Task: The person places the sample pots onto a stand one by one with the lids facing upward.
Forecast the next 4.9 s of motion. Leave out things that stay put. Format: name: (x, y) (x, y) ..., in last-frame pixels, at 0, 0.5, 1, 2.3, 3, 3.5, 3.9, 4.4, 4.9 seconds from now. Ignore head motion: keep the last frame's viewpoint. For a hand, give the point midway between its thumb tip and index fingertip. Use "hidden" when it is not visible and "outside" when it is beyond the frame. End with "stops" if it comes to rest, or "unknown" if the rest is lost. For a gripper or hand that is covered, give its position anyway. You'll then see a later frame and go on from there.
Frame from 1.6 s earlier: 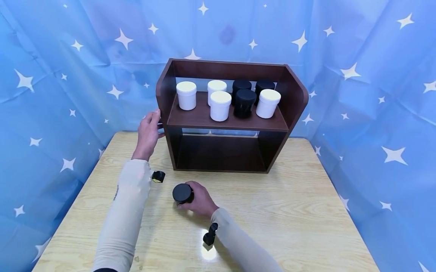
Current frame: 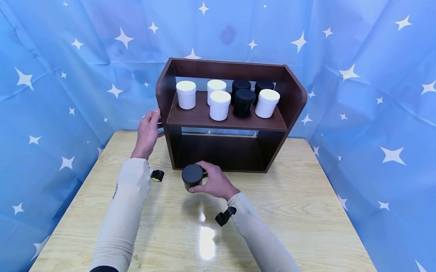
black sample pot: (193, 178) (193, 169) (192, 159) (195, 143) (197, 131) (196, 122) (195, 119) (193, 116) (191, 112)
right hand: (195, 179) (195, 171) (194, 160) (196, 142) (199, 130) (199, 122) (198, 119) (197, 115) (196, 111)

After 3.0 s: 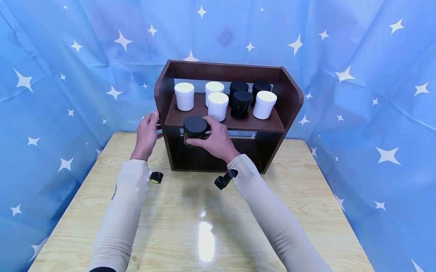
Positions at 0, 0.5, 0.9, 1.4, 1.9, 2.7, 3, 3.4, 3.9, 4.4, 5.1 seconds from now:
black sample pot: (195, 131) (194, 123) (193, 120) (192, 117) (190, 113) (186, 109) stops
left hand: (164, 113) (164, 113) (165, 113) (165, 112) (164, 113) (164, 113) (165, 114) (164, 113) (164, 114) (165, 114) (165, 129)
right hand: (197, 131) (197, 123) (196, 120) (196, 116) (194, 112) (192, 109) (191, 107) (191, 107) (190, 107) (190, 107) (197, 135)

